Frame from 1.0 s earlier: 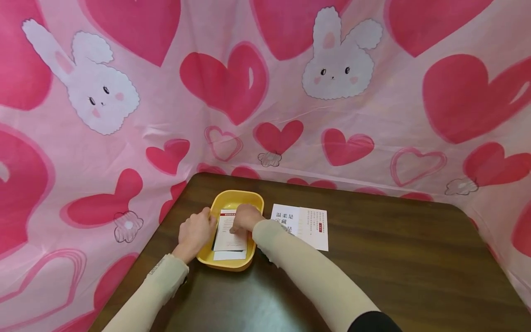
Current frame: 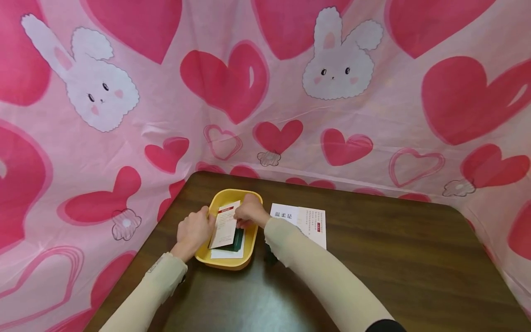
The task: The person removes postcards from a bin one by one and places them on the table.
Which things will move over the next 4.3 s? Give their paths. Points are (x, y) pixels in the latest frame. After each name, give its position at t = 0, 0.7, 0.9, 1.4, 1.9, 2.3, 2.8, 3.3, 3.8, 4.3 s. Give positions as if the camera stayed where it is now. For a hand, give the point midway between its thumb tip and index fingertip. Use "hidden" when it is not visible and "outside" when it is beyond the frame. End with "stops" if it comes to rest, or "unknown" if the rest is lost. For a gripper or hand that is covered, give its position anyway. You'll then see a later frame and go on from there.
white postcard with red header: (225, 225) (235, 222) (235, 223) (245, 223) (258, 225) (270, 230) (283, 233) (295, 232) (310, 233) (321, 231)
right hand: (236, 218) (245, 213) (247, 213) (258, 215) (272, 217) (283, 221) (297, 226) (310, 227) (324, 229) (335, 226)

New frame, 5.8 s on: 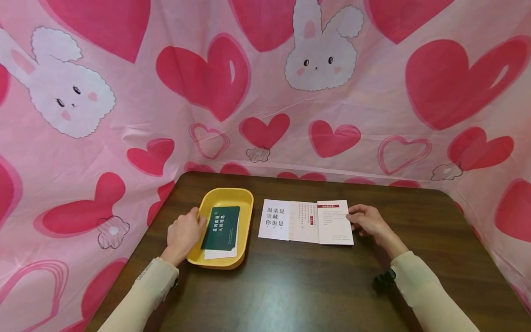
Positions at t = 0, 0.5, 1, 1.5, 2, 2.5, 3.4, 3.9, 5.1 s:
right hand: (349, 216) (351, 216) (351, 217) (352, 222) (347, 237) (346, 238) (344, 238) (343, 237) (340, 230)

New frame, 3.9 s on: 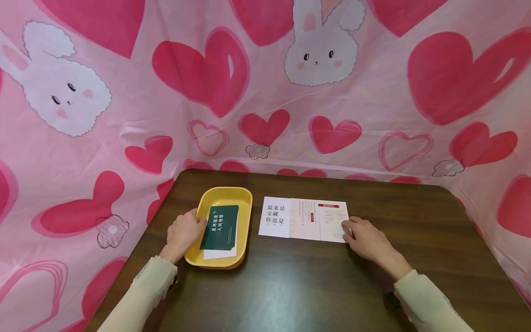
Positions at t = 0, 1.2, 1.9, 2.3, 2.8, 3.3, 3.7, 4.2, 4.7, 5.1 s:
left hand: (199, 220) (199, 219) (199, 219) (199, 218) (200, 219) (200, 219) (200, 220) (198, 218) (200, 207) (201, 208)
right hand: (344, 235) (341, 227) (314, 203) (272, 184) (225, 194) (219, 216) (223, 219) (222, 221) (221, 226) (222, 226)

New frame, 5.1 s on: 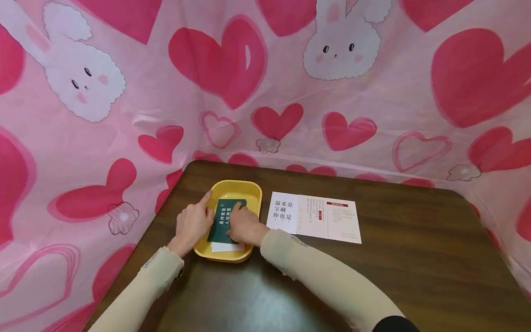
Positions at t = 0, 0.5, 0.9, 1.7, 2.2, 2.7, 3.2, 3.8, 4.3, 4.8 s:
dark green postcard: (227, 220) (228, 220) (227, 221) (225, 218) (226, 215) (231, 210) (235, 206) (246, 204) (259, 206) (271, 215)
right hand: (231, 220) (231, 215) (232, 216) (234, 207) (230, 209) (235, 205) (243, 206) (257, 207) (271, 212) (284, 221)

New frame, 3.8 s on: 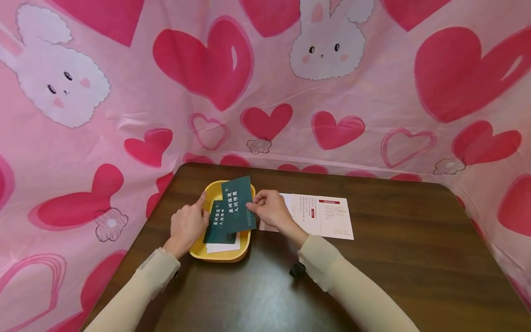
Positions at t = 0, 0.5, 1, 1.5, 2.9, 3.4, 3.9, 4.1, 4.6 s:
dark green postcard: (238, 205) (251, 207) (263, 215) (274, 226) (272, 260) stops
right hand: (249, 207) (263, 211) (277, 220) (285, 231) (285, 265) (283, 271) (285, 269) (284, 262) (279, 273)

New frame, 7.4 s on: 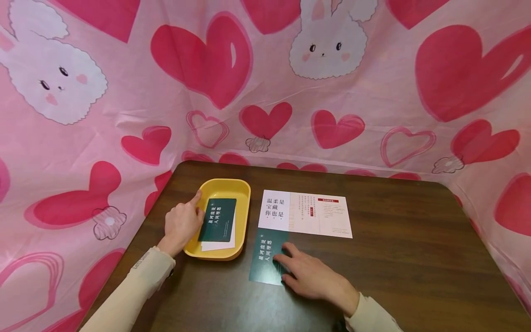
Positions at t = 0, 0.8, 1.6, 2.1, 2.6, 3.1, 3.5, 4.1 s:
dark green postcard: (269, 256) (266, 268) stops
right hand: (277, 272) (256, 254) (223, 201) (220, 213) (212, 219) (213, 213) (215, 209) (215, 208)

